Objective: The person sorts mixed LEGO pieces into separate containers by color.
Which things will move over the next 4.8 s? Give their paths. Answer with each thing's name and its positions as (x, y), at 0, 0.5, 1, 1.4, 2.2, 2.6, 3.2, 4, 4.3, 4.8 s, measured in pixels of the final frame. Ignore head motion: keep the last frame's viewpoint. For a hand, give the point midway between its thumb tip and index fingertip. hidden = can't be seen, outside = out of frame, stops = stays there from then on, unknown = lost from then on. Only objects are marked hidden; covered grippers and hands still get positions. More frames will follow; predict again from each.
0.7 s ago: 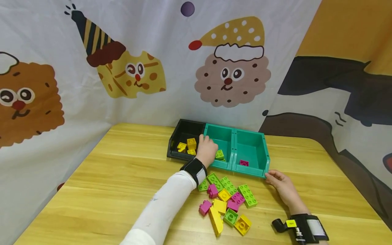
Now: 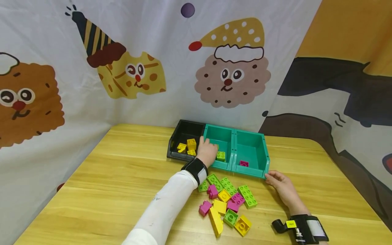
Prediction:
long lime green brick: (203, 186) (203, 186) (203, 186) (203, 186) (203, 182) (204, 183) (203, 183) (201, 174) (204, 167) (212, 154)
left hand: (217, 150) (223, 154) (222, 161) (214, 168) (209, 179) (208, 184) (207, 184) (206, 175) (209, 167) (216, 154)

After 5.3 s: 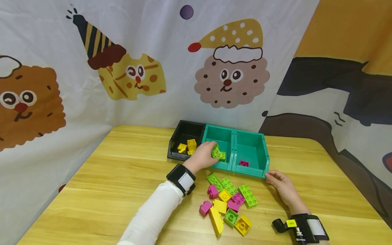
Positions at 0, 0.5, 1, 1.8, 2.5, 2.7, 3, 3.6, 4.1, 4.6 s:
left hand: (220, 151) (222, 150) (222, 152) (224, 151) (222, 163) (222, 170) (219, 175) (217, 186) (216, 202) (213, 208)

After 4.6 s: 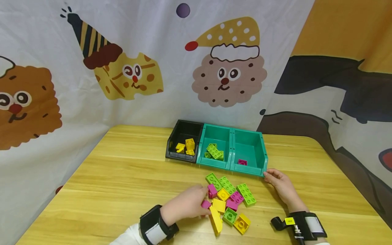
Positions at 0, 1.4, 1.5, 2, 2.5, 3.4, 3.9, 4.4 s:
small magenta brick: (206, 205) (205, 195) (206, 193) (228, 175) (246, 162) (245, 163) (248, 163) (251, 164)
left hand: (212, 207) (208, 201) (210, 198) (234, 176) (251, 161) (247, 159) (248, 167) (252, 173)

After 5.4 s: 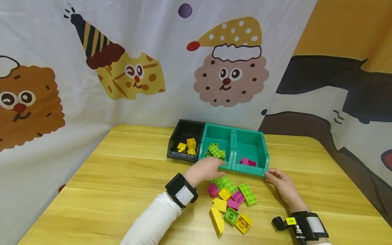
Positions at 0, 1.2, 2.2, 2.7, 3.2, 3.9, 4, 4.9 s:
small magenta brick: (213, 191) (213, 189) (213, 189) (211, 182) (219, 167) (240, 156) (243, 155) (248, 160)
left hand: (228, 171) (220, 192) (215, 192) (213, 186) (222, 171) (243, 155) (248, 155) (249, 162)

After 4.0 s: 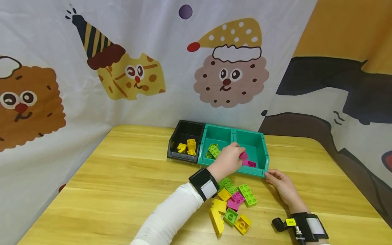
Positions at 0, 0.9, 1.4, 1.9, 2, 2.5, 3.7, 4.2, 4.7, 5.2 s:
small magenta brick: (243, 156) (248, 161) stops
left hand: (248, 155) (249, 163) (249, 165) (255, 165) (256, 165) (251, 162) (237, 202) (234, 210) (229, 214) (232, 214)

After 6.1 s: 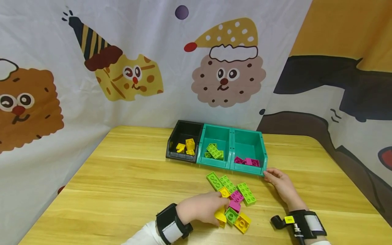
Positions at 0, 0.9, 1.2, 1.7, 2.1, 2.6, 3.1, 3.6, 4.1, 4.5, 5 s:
long yellow sloped brick: (220, 216) (211, 199) (206, 181) (196, 163) (187, 147) (186, 143) (185, 145) (184, 145) stops
left hand: (225, 222) (216, 201) (212, 180) (200, 160) (190, 147) (187, 143) (184, 143) (184, 142) (171, 142) (170, 149) (169, 152)

